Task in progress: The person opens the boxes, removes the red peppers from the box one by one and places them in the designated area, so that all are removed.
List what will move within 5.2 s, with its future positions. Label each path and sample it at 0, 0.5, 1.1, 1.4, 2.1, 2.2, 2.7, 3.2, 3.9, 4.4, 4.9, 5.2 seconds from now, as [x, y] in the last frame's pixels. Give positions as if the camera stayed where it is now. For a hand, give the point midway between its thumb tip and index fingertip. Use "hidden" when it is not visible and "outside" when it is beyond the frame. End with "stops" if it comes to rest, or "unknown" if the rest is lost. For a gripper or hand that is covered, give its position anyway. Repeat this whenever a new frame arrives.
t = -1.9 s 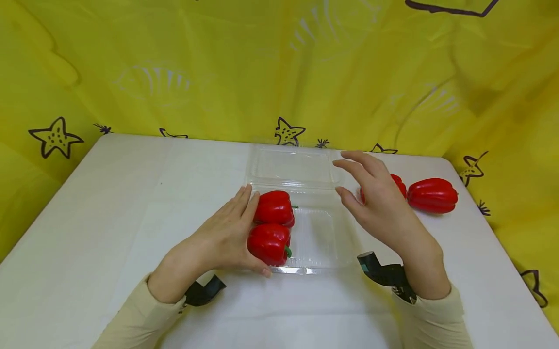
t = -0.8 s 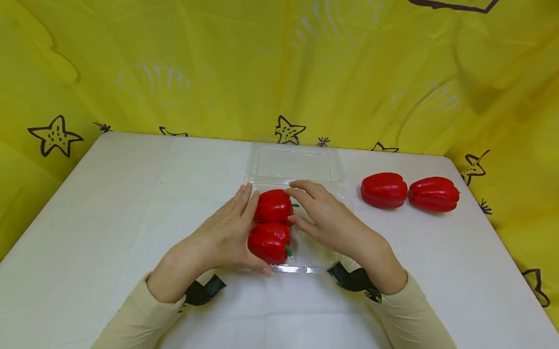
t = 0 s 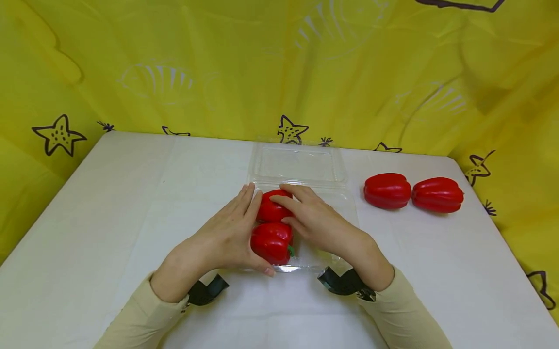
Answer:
red bell pepper: [276, 207] [279, 205] [283, 206] [284, 207] [315, 222] [316, 223] [318, 227] [318, 226] [324, 219] [331, 212] [340, 210] [349, 207]
right hand: [281, 213] [288, 212] [293, 212] [293, 211] [321, 223] [321, 223] [315, 227] [315, 231] [319, 218] [325, 215] [334, 211] [343, 209]

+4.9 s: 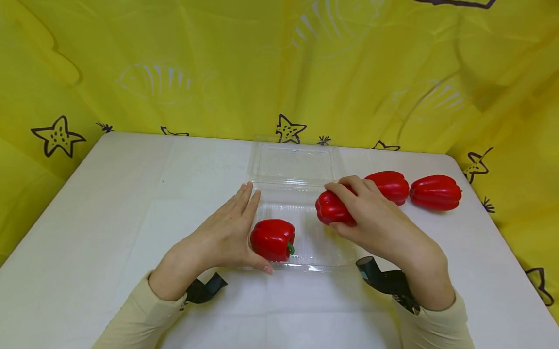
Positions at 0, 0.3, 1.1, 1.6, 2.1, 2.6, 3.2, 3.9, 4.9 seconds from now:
red bell pepper: [337, 208] [345, 205] [361, 207] [367, 208] [376, 208] [385, 217] [387, 222] [385, 222] [394, 222]
right hand: [332, 210] [341, 207] [359, 210] [364, 208] [373, 208] [381, 218] [382, 222] [384, 223] [388, 217]

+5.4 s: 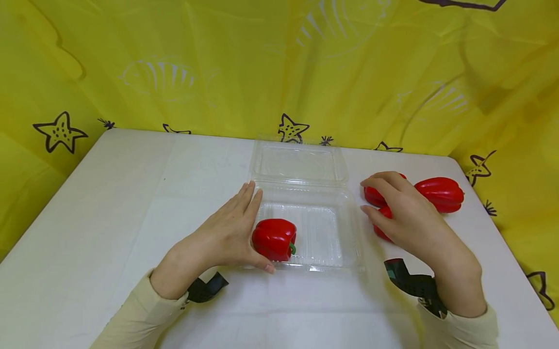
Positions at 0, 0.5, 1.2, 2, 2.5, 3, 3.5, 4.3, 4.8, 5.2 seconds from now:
red bell pepper: [274, 239] [274, 239] [274, 239] [274, 239] [279, 240] [298, 233] [300, 234] [315, 229] [323, 219] [333, 212]
right hand: [368, 202] [340, 202] [302, 225] [277, 243] [281, 240] [299, 231] [297, 234] [311, 233] [323, 224] [330, 215]

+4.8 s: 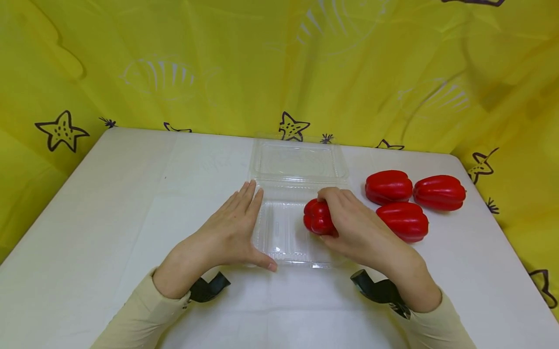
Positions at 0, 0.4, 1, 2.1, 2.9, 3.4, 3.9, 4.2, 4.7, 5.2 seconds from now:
red bell pepper: [323, 217] [333, 210] [361, 198] [428, 192] [459, 199] [457, 205] [451, 212] [450, 214] [446, 220] [445, 220]
right hand: [324, 222] [330, 213] [360, 202] [430, 192] [458, 200] [455, 207] [448, 214] [446, 217] [443, 225] [449, 223]

